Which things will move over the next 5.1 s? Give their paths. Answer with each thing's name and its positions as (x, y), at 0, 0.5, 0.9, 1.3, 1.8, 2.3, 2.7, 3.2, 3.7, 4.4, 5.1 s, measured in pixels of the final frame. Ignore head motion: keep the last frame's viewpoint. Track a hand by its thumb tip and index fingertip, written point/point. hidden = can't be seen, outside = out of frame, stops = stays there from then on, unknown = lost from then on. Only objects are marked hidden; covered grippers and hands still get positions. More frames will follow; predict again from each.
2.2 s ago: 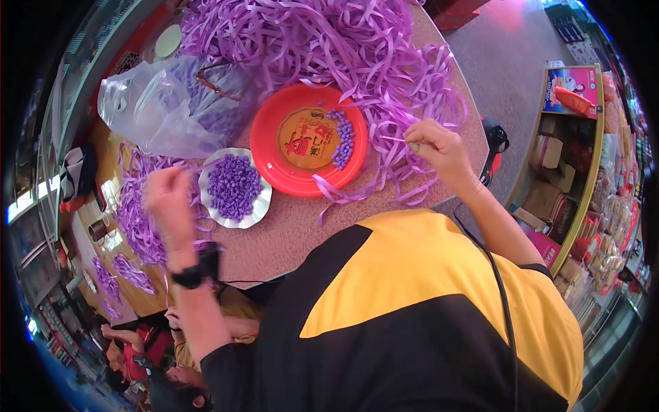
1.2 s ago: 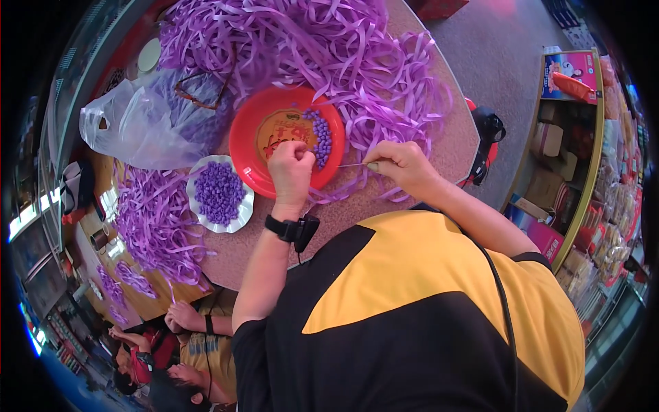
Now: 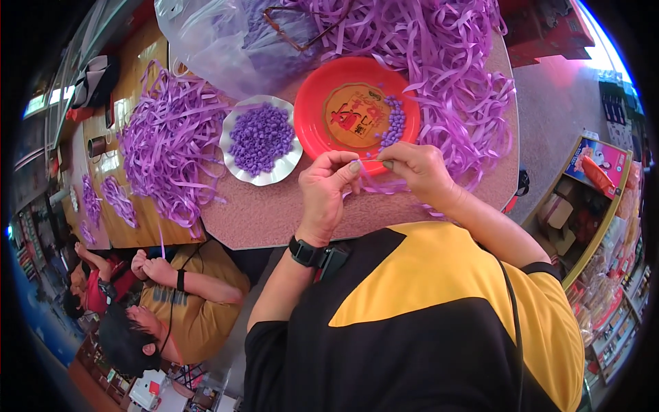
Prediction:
thin metal threading needle: (371, 161) (354, 171) (349, 173) (350, 176) (355, 179) (363, 168) (355, 174) (349, 179) (357, 175) (359, 187) (367, 195)
purple satin ribbon: (381, 187) (370, 182) (365, 181) (364, 180) (363, 176) (369, 182) (366, 184) (361, 181) (363, 183) (358, 178) (359, 179)
small purple bead: (359, 163) (339, 172) hidden hidden hidden hidden hidden hidden hidden hidden hidden
small purple bead: hidden hidden hidden hidden hidden hidden hidden hidden (266, 175) (345, 188) (354, 196)
left hand: (355, 163)/(353, 156) (342, 175)/(337, 167) (343, 177)/(337, 170) (343, 180)/(335, 173) (352, 185)/(345, 175) (267, 186)/(256, 175) (274, 190)/(260, 173) (271, 175)/(266, 171) (276, 171)/(274, 168) (342, 193)/(340, 189) (351, 201)/(349, 197)
right hand: (389, 164)/(383, 158) (373, 172)/(366, 165) (369, 178)/(361, 173) (367, 179)/(359, 178) (365, 182)/(356, 180) (373, 171)/(354, 151) (369, 179)/(349, 164) (364, 186)/(348, 174) (377, 181)/(358, 169) (383, 190)/(369, 182) (393, 197)/(375, 189)

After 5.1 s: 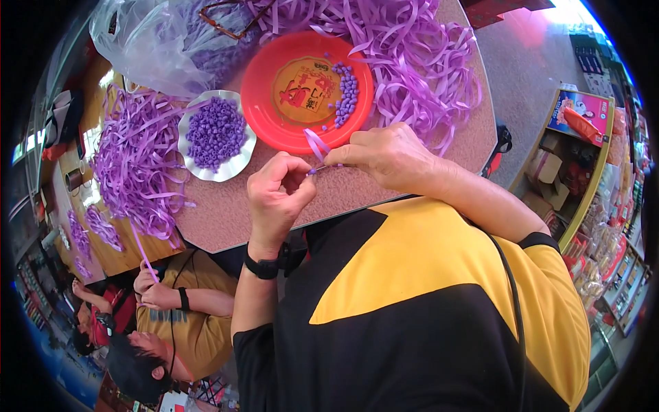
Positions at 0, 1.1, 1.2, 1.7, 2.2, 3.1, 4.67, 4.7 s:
thin metal threading needle: (325, 168) (357, 119) (359, 130) (371, 117) (377, 120) hidden (318, 134) (318, 134)
purple satin ribbon: (321, 157) (347, 159) (349, 158) (354, 157) (353, 155) (339, 147) (322, 168) (322, 168)
left hand: (310, 178)/(306, 173) (326, 158)/(329, 149) (327, 155)/(330, 147) (331, 154)/(333, 151) (327, 154)/(329, 152) (296, 171)/(301, 178) (297, 144)/(304, 138) (298, 145)/(305, 138)
right hand: (355, 165)/(332, 160) (374, 134)/(367, 133) (376, 141)/(369, 138) (393, 134)/(382, 128) (397, 129)/(388, 125) (509, 55)/(497, 48) (349, 132)/(332, 124) (349, 133)/(332, 125)

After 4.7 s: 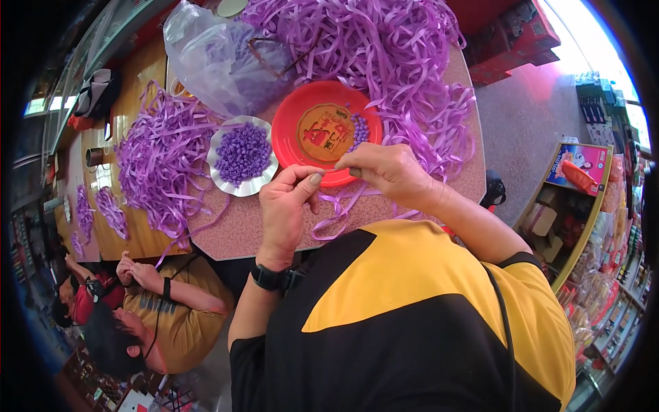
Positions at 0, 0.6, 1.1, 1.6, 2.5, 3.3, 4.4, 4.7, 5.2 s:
thin metal threading needle: (333, 170) (337, 176) (337, 181) (336, 180) (340, 186) (338, 183) hidden hidden hidden
purple satin ribbon: (332, 198) (334, 198) (334, 198) (336, 196) (337, 200) (340, 196) (332, 191) (302, 131) hidden
small purple bead: hidden hidden hidden hidden hidden (333, 185) (294, 150) (277, 134) hidden
left hand: (316, 176)/(321, 172) (325, 184)/(325, 177) (324, 183)/(325, 178) (319, 183)/(322, 179) (331, 191)/(333, 183) (329, 190)/(328, 185) (299, 181)/(300, 183) (251, 137)/(268, 138) (144, 127)/(138, 118)
right hand: (357, 172)/(344, 164) (356, 173)/(351, 170) (351, 183)/(351, 178) (349, 178)/(353, 174) (350, 185)/(358, 193) (353, 180)/(350, 176) (405, 178)/(404, 179) (357, 195)/(354, 198) (407, 178)/(404, 176)

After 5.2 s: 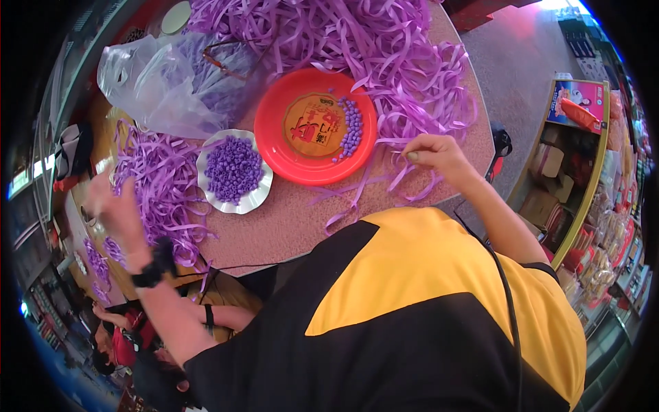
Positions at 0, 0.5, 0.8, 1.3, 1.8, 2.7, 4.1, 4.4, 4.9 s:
thin metal threading needle: hidden (391, 170) (384, 165) (356, 170) (348, 178) (312, 173) (314, 169) (292, 171) (318, 181)
small purple bead: hidden hidden hidden hidden hidden hidden (239, 172) (273, 179) (309, 182)
left hand: (120, 181)/(112, 175) (328, 165)/(330, 157) (329, 163)/(329, 160) (342, 177)/(339, 176) (342, 185)/(338, 182) (310, 190)/(305, 181) (238, 177)/(238, 176) (265, 184)/(269, 175) (302, 187)/(304, 178)
right hand: (411, 156)/(407, 154) (408, 175)/(402, 169) (399, 171)/(393, 165) (376, 167)/(366, 164) (367, 174)/(357, 170) (326, 180)/(319, 173) (333, 171)/(324, 166) (320, 169)/(304, 164) (341, 178)/(327, 173)

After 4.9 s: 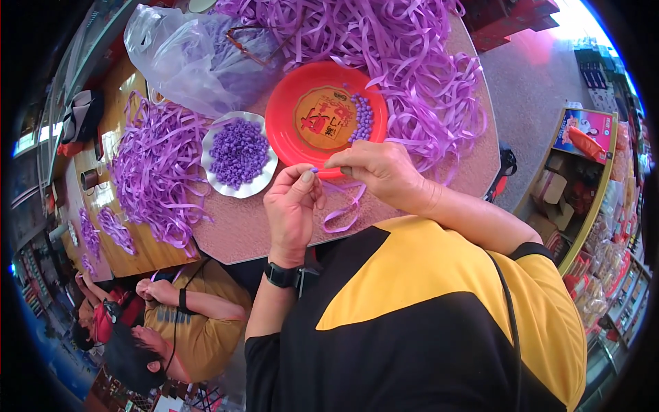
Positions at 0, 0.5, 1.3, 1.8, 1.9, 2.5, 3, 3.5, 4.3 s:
thin metal threading needle: (323, 169) (353, 161) (346, 197) (336, 203) (342, 199) (355, 204) (361, 226) (347, 185) (338, 179)
purple satin ribbon: (344, 213) (344, 214) (329, 191) (328, 188) (328, 188) (338, 193) (335, 203) (351, 204) (356, 202)
small purple bead: (314, 170) (360, 162) hidden hidden hidden hidden hidden hidden hidden
left hand: (307, 173)/(310, 165) (318, 216)/(313, 211) (321, 190)/(323, 187) (317, 188)/(322, 182) (316, 187)/(322, 181) (328, 195)/(332, 187) (309, 192)/(313, 185) (312, 191)/(316, 186) (321, 186)/(326, 183)
right hand: (347, 170)/(334, 162) (366, 170)/(353, 160) (365, 197)/(354, 194) (352, 205)/(346, 204) (357, 202)/(350, 200) (367, 207)/(360, 203) (374, 227)/(367, 221) (365, 185)/(357, 178) (358, 176)/(350, 169)

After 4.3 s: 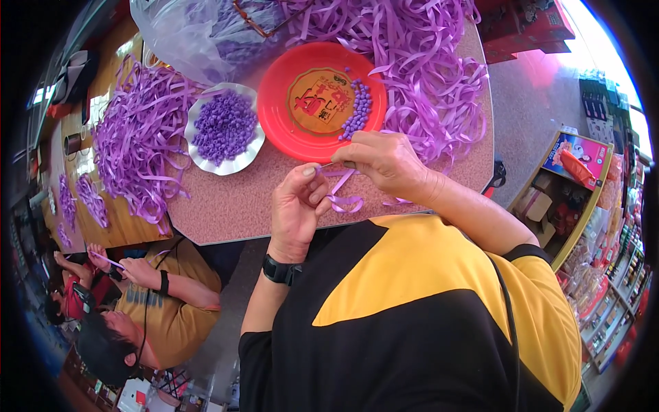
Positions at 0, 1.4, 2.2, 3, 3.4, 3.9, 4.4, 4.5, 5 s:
thin metal threading needle: (327, 165) (337, 166) (339, 171) (351, 161) (348, 157) hidden hidden hidden hidden
purple satin ribbon: (343, 193) (345, 195) (343, 196) (338, 184) (343, 172) (342, 169) (313, 171) (295, 162) hidden
small purple bead: hidden hidden (336, 174) (345, 163) hidden hidden hidden hidden hidden
left hand: (308, 171)/(314, 169) (325, 173)/(326, 171) (327, 178)/(326, 177) (346, 171)/(342, 168) (333, 172)/(331, 158) (353, 177)/(350, 153) (273, 166)/(273, 165) (258, 166)/(262, 163) (86, 122)/(81, 120)
right hand: (349, 165)/(341, 157) (368, 169)/(353, 161) (359, 166)/(352, 160) (371, 160)/(368, 157) (374, 155)/(369, 150) (374, 162)/(369, 155) (455, 132)/(455, 130) (420, 162)/(414, 163) (424, 128)/(417, 127)

